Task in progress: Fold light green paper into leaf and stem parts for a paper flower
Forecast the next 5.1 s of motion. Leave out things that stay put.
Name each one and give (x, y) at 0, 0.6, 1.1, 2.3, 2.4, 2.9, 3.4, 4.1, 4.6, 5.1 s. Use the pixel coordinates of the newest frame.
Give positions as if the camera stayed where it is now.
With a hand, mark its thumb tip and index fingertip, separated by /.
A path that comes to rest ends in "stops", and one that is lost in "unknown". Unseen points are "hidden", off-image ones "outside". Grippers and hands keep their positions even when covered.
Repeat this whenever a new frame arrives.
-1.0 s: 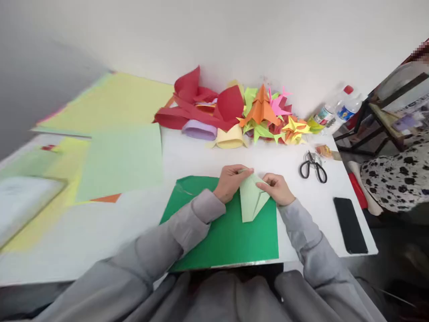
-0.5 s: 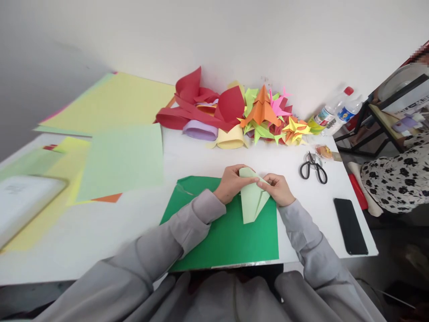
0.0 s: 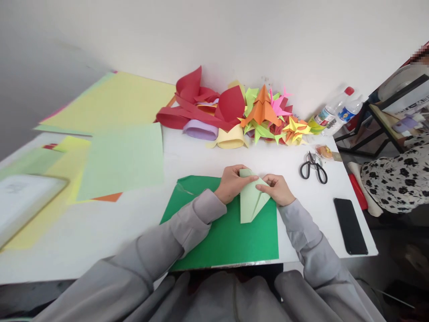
left hand: (259, 178)/(251, 177) (257, 173)/(248, 178) (254, 167)/(248, 177) (254, 167)/(253, 173) (254, 165)/(253, 174) (263, 183)/(256, 178) (261, 180)/(255, 177) (258, 176)/(253, 177) (256, 171)/(248, 179) (256, 169)/(252, 174)

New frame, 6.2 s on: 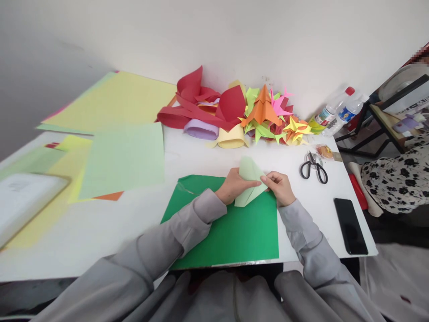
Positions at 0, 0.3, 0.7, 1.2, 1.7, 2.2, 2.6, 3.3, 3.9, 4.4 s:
right hand: (261, 178)/(266, 185) (263, 178)/(269, 188) (264, 175)/(270, 190) (269, 172)/(273, 189) (275, 168)/(275, 188) (265, 176)/(271, 190) (264, 176)/(271, 189) (263, 177)/(272, 189) (261, 181)/(267, 192) (266, 174)/(271, 185)

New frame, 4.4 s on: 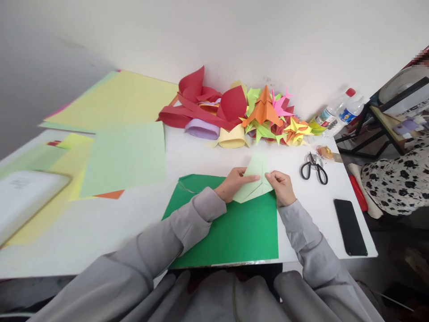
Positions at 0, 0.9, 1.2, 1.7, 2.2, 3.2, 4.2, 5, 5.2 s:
folded light green paper: (255, 181) (263, 169) (264, 170) (265, 172) (264, 173) (268, 169) (272, 166) (262, 171) (261, 171)
left hand: (262, 178)/(260, 177) (264, 183)/(259, 181) (264, 185)/(258, 184) (264, 183)/(260, 171) (262, 183)/(259, 170) (261, 176)/(255, 172) (263, 179)/(263, 167) (266, 182)/(265, 175) (267, 183)/(265, 176)
right hand: (266, 174)/(271, 185) (262, 178)/(263, 182) (263, 178)/(262, 182) (262, 181)/(260, 183) (262, 180)/(259, 180) (268, 175)/(266, 173) (270, 172)/(269, 176) (264, 176)/(266, 177) (262, 178)/(267, 182)

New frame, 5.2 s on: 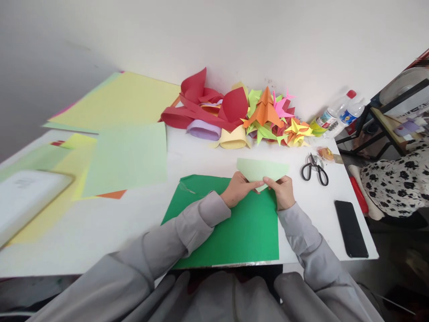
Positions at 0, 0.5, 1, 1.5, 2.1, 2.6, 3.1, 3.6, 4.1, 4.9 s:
folded light green paper: (262, 172) (260, 172) (259, 171) (259, 171) (255, 165) (255, 168) (253, 167) (256, 168) (258, 171) (261, 177)
left hand: (267, 184)/(266, 177) (265, 184)/(262, 179) (264, 182)/(263, 177) (265, 182)/(264, 178) (262, 175)/(260, 171) (263, 177)/(258, 176) (262, 175)/(256, 172) (264, 179)/(260, 173) (266, 181)/(263, 175) (268, 186)/(265, 177)
right hand: (263, 179)/(268, 183) (278, 169)/(280, 180) (272, 172)/(274, 181) (277, 168)/(278, 180) (264, 178)/(265, 183) (257, 183)/(258, 193) (256, 183)/(260, 192) (260, 180)/(265, 192) (265, 177)/(265, 192) (271, 174)/(274, 190)

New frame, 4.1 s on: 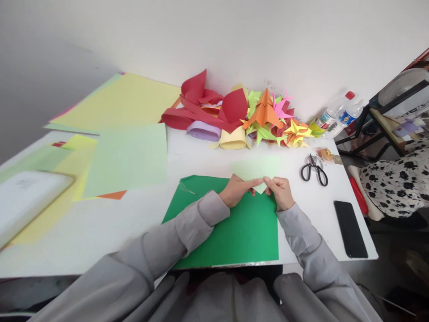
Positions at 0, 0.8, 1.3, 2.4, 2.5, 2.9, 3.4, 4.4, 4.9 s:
left hand: (265, 182)/(263, 175) (267, 187)/(264, 178) (268, 188)/(264, 177) (266, 184)/(263, 186) (266, 181)/(263, 188) (264, 179)/(260, 187) (261, 174)/(258, 184) (261, 175)/(253, 183) (257, 171)/(251, 181)
right hand: (264, 178)/(265, 192) (271, 174)/(273, 190) (277, 171)/(278, 188) (256, 189)/(258, 192) (256, 188)/(256, 192) (255, 188)/(255, 193) (256, 188)/(255, 191) (258, 186)/(259, 187) (258, 186)/(260, 187)

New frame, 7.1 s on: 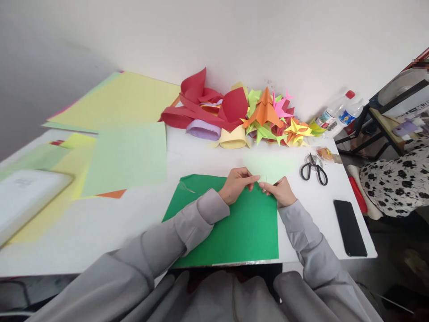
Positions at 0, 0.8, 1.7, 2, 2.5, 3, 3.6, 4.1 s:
folded light green paper: (267, 172) (267, 171) (267, 171) (271, 168) (274, 167) (274, 167) (275, 167) (270, 169)
left hand: (263, 178)/(252, 183) (250, 164)/(245, 173) (266, 183)/(261, 185) (269, 189)/(261, 194) (270, 191)/(262, 192) (269, 188)/(261, 194) (270, 191)/(265, 193) (269, 188)/(260, 196)
right hand: (259, 184)/(263, 188) (258, 184)/(262, 187) (262, 179)/(264, 178) (265, 176)/(269, 181) (267, 176)/(272, 179) (266, 176)/(271, 180) (268, 174)/(273, 175) (264, 177)/(268, 184)

